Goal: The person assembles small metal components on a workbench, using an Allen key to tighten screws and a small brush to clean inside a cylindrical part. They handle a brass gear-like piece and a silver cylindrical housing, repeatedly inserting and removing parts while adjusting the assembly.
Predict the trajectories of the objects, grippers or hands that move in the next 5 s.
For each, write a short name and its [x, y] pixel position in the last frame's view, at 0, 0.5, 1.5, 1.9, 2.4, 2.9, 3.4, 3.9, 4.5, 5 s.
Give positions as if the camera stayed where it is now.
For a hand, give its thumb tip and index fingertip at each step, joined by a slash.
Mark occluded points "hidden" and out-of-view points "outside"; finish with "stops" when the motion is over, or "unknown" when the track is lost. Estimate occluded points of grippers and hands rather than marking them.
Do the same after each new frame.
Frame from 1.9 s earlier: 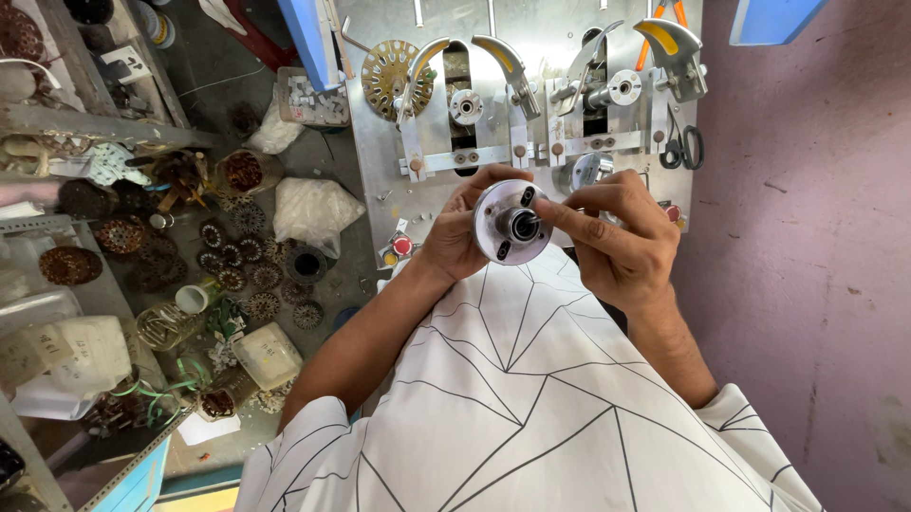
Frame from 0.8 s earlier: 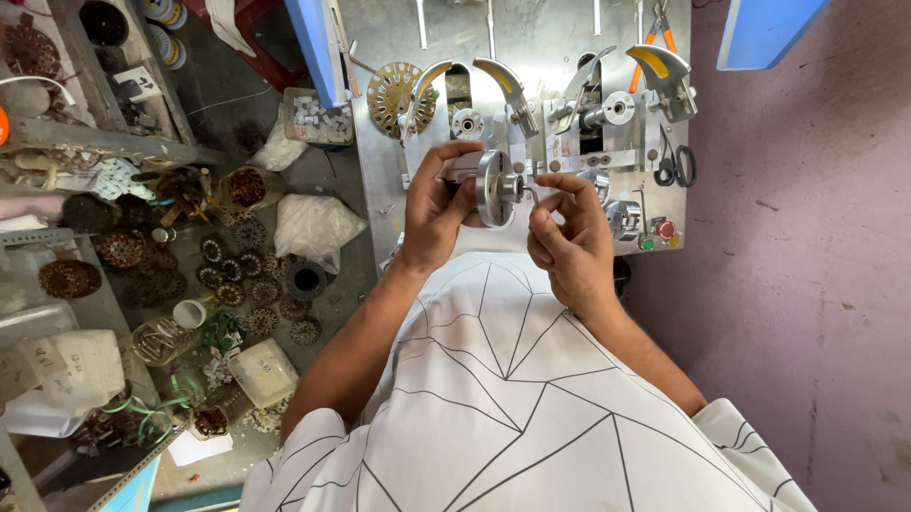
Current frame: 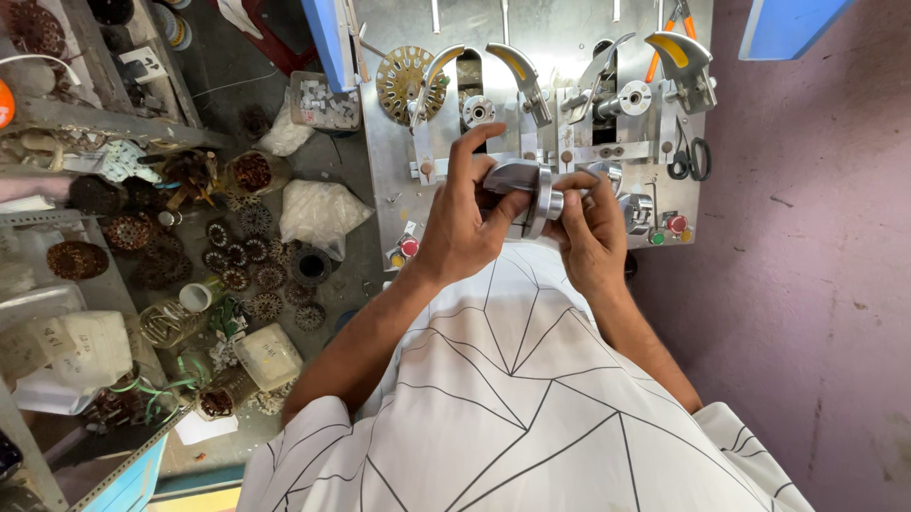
silver cylindrical housing: [534, 192] [530, 195] [535, 207] [537, 205] [571, 238] [577, 237] [483, 205] [484, 211] [490, 216] [487, 218]
small Allen key: hidden hidden [584, 199] [588, 191] [568, 196] [545, 201] [518, 208] hidden hidden hidden
left hand: [525, 193]/[496, 119] [524, 198]/[496, 121] [529, 215]/[481, 114] [534, 212]/[489, 117] [587, 285]/[554, 185] [600, 278]/[568, 198] [463, 159]/[483, 163] [462, 163]/[485, 161] [471, 178]/[489, 172] [479, 171]/[495, 172]
right hand: [572, 198]/[564, 189] [559, 203]/[558, 192] [566, 216]/[568, 193] [572, 216]/[574, 182] [563, 238]/[555, 191] [564, 232]/[559, 199] [526, 228]/[522, 177] [527, 217]/[513, 182] [530, 225]/[517, 189] [526, 227]/[511, 197]

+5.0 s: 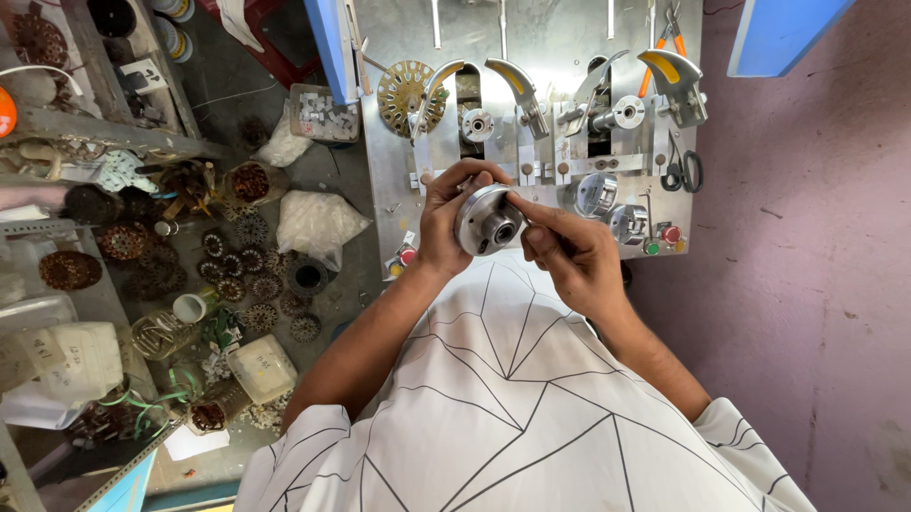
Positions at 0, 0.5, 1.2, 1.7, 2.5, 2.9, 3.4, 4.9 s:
silver cylindrical housing: [488, 220] [492, 241] [482, 225] [469, 172] [468, 159] [473, 159] [488, 216] [493, 202]
small Allen key: hidden hidden [530, 202] [499, 206] [508, 227] [510, 196] hidden [520, 186]
left hand: [481, 174]/[497, 175] [490, 193]/[504, 203] [497, 185]/[507, 192] [447, 130]/[460, 128] [424, 113]/[448, 120] [444, 104]/[458, 121] [508, 157]/[507, 182] [482, 166]/[502, 160]
right hand: [527, 230]/[512, 200] [557, 259]/[516, 213] [533, 206]/[511, 201] [519, 221]/[505, 196] [507, 223]/[499, 186] [512, 216]/[500, 178] [515, 269]/[473, 238] [528, 191]/[524, 179]

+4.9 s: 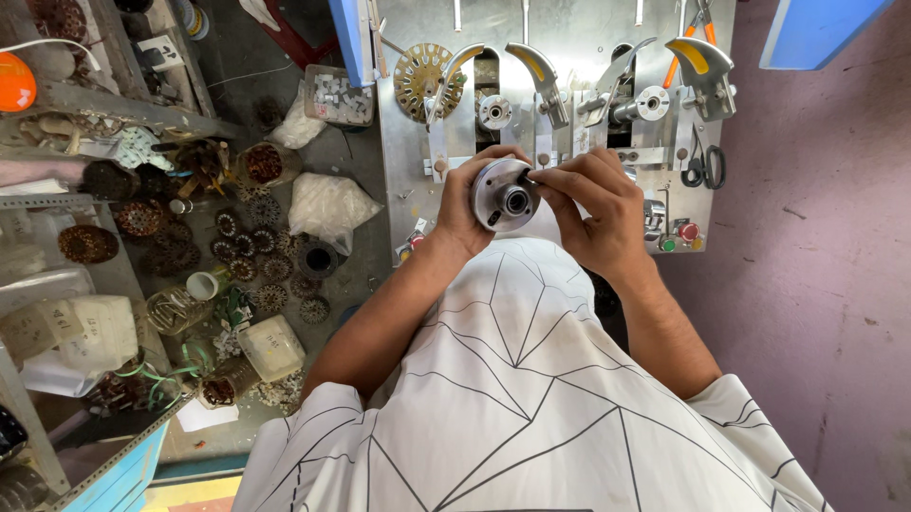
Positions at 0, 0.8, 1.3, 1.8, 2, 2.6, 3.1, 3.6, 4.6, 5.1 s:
silver cylindrical housing: [504, 195] [506, 174] [481, 151] [488, 158] [490, 158] [489, 147] [493, 174] [511, 193] [561, 209] [515, 240]
small Allen key: [532, 179] [531, 157] [502, 186] [497, 179] [501, 179] [513, 216] [568, 216] hidden hidden [540, 199]
left hand: [494, 158]/[515, 152] [497, 141]/[507, 135] [463, 128]/[479, 109] [475, 133]/[488, 120] [474, 130]/[488, 120] [478, 118]/[484, 111] [492, 140]/[496, 140] [516, 165]/[516, 159] [449, 169]/[425, 137] [510, 253]/[508, 220]
right hand: [540, 185]/[537, 173] [547, 165]/[540, 166] [514, 193]/[512, 179] [520, 191]/[503, 178] [522, 189]/[509, 178] [517, 182]/[512, 194] [566, 219]/[569, 214] [554, 193]/[540, 170] [586, 195]/[568, 176] [531, 237]/[532, 218]

